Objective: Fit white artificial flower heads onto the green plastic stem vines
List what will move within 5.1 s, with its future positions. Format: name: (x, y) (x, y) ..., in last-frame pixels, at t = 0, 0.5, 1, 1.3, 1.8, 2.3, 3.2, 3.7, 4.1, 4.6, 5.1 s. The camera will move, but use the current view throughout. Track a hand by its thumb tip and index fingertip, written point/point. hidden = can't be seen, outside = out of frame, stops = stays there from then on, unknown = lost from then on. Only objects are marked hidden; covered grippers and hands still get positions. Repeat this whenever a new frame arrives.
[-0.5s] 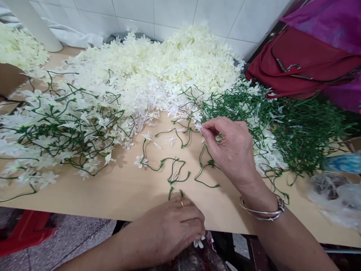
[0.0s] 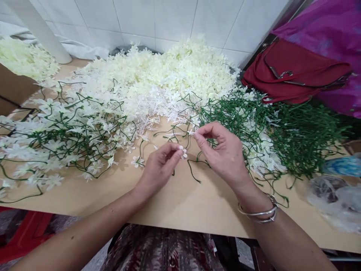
white flower head: (183, 152) (176, 144) (178, 146) (179, 143) (178, 143) (181, 144) (180, 141) (183, 143) (179, 146) (182, 146) (178, 155)
small white stamen piece: (192, 133) (181, 146) (181, 146) (181, 143) (179, 143) (183, 142) hidden hidden hidden hidden hidden
green stem vine with white blossoms: (141, 154) (141, 154) (141, 154) (141, 154) (141, 154) (141, 154) (141, 154) (141, 154) (143, 162) (158, 147) (167, 155)
left hand: (185, 150)/(185, 152) (179, 144)/(178, 142) (177, 150)/(182, 142) (179, 148)/(182, 142) (178, 145)/(177, 142) (177, 149)/(179, 145) (181, 149)/(178, 143) (139, 153)/(141, 150) (145, 161)/(148, 161) (157, 147)/(159, 149) (169, 152)/(168, 158)
right hand: (198, 134)/(198, 138) (183, 147)/(185, 153) (185, 148)/(185, 155) (182, 146)/(182, 146) (181, 145)/(181, 148) (178, 145)/(183, 146) (183, 139)/(184, 141) (185, 139)/(186, 143) (181, 143)/(182, 145) (180, 142)/(183, 145) (175, 152)/(178, 156)

